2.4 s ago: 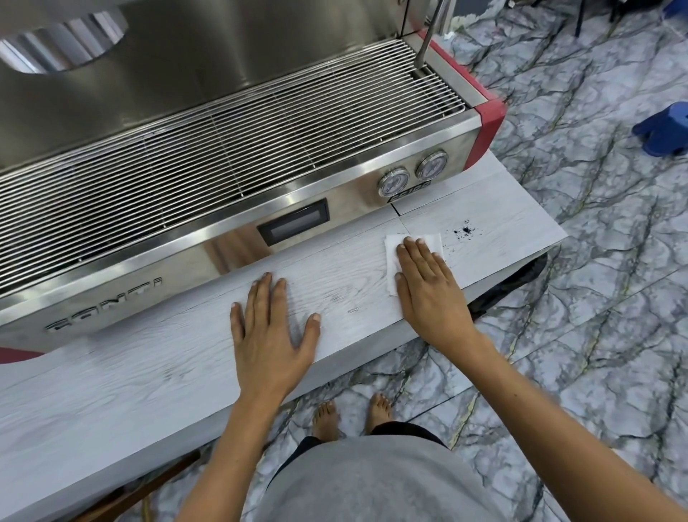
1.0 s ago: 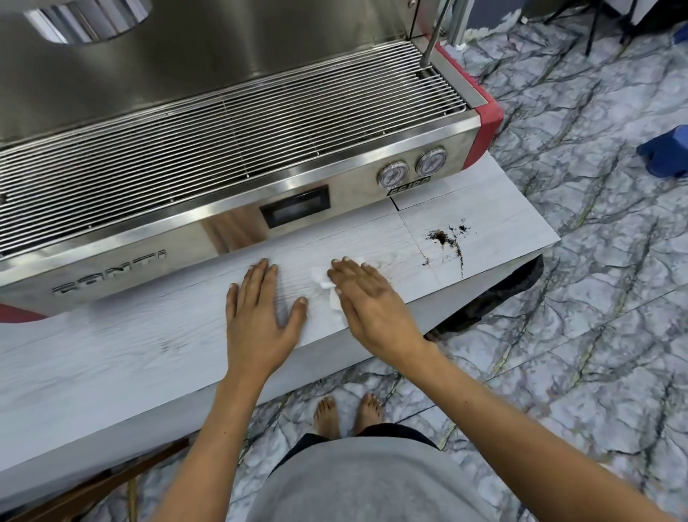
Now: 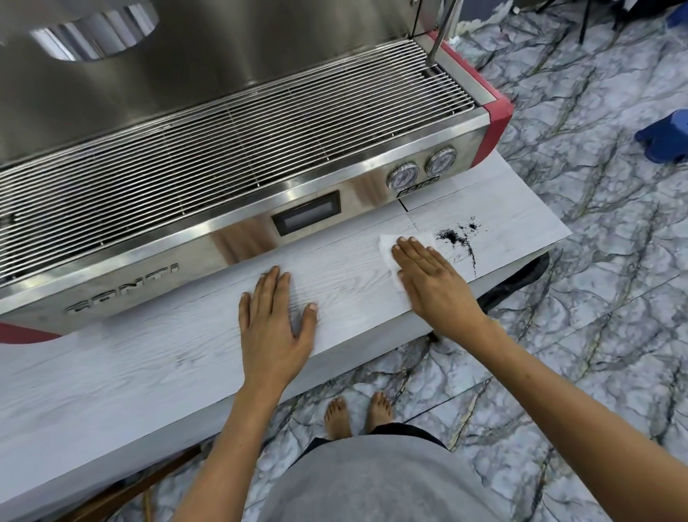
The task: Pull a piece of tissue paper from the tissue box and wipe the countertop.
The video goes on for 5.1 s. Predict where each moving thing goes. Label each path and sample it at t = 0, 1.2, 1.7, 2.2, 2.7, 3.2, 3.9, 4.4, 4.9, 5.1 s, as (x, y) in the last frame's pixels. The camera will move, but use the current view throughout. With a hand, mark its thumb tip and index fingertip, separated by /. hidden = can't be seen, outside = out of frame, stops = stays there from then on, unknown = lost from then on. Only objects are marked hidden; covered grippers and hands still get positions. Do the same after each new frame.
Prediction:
white tissue paper: (404, 254) (414, 252) (416, 244) (421, 242) (435, 240) (450, 239) (474, 226) (419, 237) (436, 234) (440, 225)
left hand: (309, 305)/(283, 274) (310, 306)/(284, 274) (339, 290)/(312, 261) (360, 284)/(330, 254) stops
right hand: (404, 271)/(400, 249) (406, 275)/(414, 246) (406, 261)/(410, 238) (414, 263)/(414, 239) (429, 257)/(427, 235) (444, 259)/(441, 236) (476, 246)/(464, 223) (438, 261)/(417, 231) (437, 259)/(431, 231) (440, 247)/(434, 221)

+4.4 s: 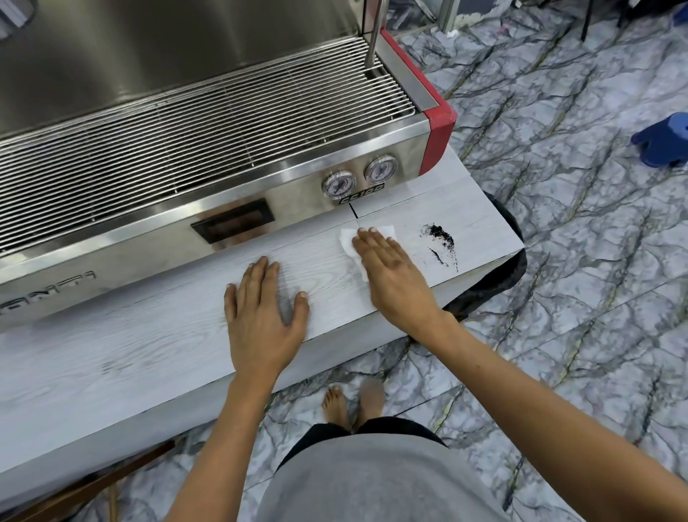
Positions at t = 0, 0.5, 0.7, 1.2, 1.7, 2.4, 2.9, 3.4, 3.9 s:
white tissue paper: (365, 245) (385, 242) (389, 233) (401, 245) (401, 244) (442, 231) (445, 230) (427, 228) (435, 220)
left hand: (299, 293)/(272, 265) (298, 293)/(271, 265) (298, 293)/(273, 265) (297, 293)/(272, 264) (297, 295)/(271, 265) (321, 286)/(295, 257) (379, 271)/(353, 241) stops
right hand: (384, 271)/(363, 239) (385, 269)/(380, 239) (388, 256)/(384, 228) (390, 266)/(395, 242) (390, 265)/(396, 239) (434, 250)/(433, 226) (448, 244)/(439, 224) (422, 249)/(421, 227) (426, 239)/(428, 217)

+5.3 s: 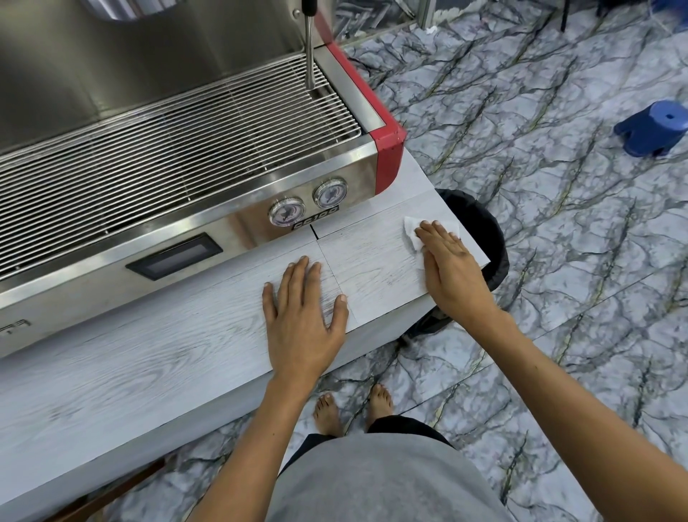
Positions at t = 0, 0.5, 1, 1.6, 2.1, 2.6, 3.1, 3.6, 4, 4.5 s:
white tissue paper: (429, 235) (378, 260) (415, 248) (401, 244) (399, 232) (418, 226) (438, 230) (398, 254) (417, 250) (445, 231)
left hand: (338, 296)/(312, 266) (338, 297)/(312, 266) (338, 296)/(313, 266) (338, 295)/(313, 265) (337, 296)/(312, 265) (336, 296)/(313, 266) (335, 297)/(312, 266) (335, 299)/(312, 267) (336, 299)/(313, 266) (357, 281)/(330, 254)
right hand: (428, 251)/(421, 231) (382, 286)/(372, 261) (418, 272)/(409, 248) (411, 265)/(397, 240) (402, 261)/(393, 233) (411, 248)/(410, 228) (431, 250)/(430, 229) (398, 275)/(393, 251) (414, 275)/(410, 251) (449, 254)/(437, 232)

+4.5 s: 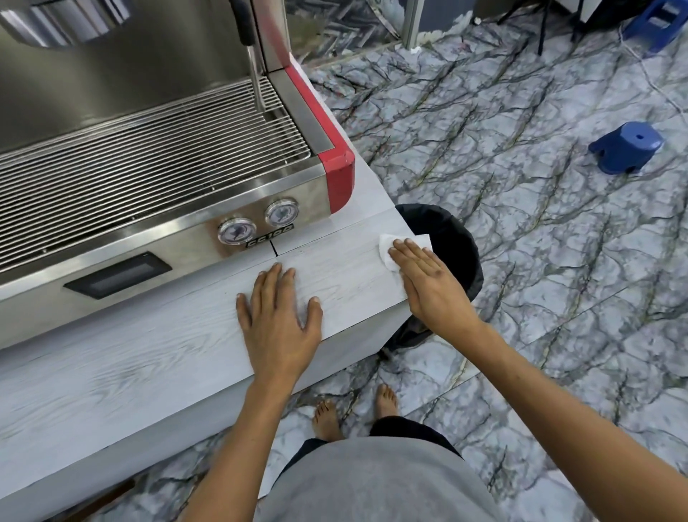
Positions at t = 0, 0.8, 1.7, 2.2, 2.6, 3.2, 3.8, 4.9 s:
white tissue paper: (402, 250) (407, 227) (385, 239) (404, 230) (342, 276) (415, 227) (388, 257) (382, 257)
left hand: (311, 299)/(288, 271) (326, 285)/(303, 261) (324, 286)/(302, 261) (324, 286)/(303, 262) (313, 286)/(300, 261) (321, 285)/(302, 262) (322, 285)/(302, 263) (323, 294)/(305, 266)
right hand: (405, 272)/(395, 250) (417, 238)/(402, 214) (378, 262)/(378, 240) (411, 239)/(404, 223) (344, 302)/(336, 281) (427, 245)/(419, 227) (377, 280)/(382, 252) (385, 264)/(386, 240)

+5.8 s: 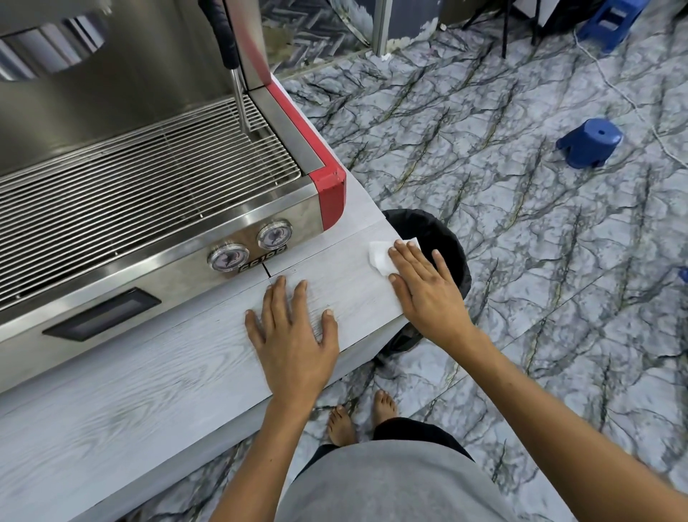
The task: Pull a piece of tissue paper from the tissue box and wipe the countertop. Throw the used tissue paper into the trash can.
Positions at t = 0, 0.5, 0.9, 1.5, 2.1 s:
white tissue paper: (390, 255) (444, 245) (460, 235) (484, 222) (428, 258)
left hand: (323, 314)/(300, 286) (324, 313)/(300, 286) (408, 276)/(388, 247) (477, 227)/(455, 216) (419, 266)/(406, 262)
right hand: (395, 276)/(394, 249) (451, 253)/(449, 233) (467, 246)/(466, 226) (492, 232)/(486, 221) (436, 260)/(430, 257)

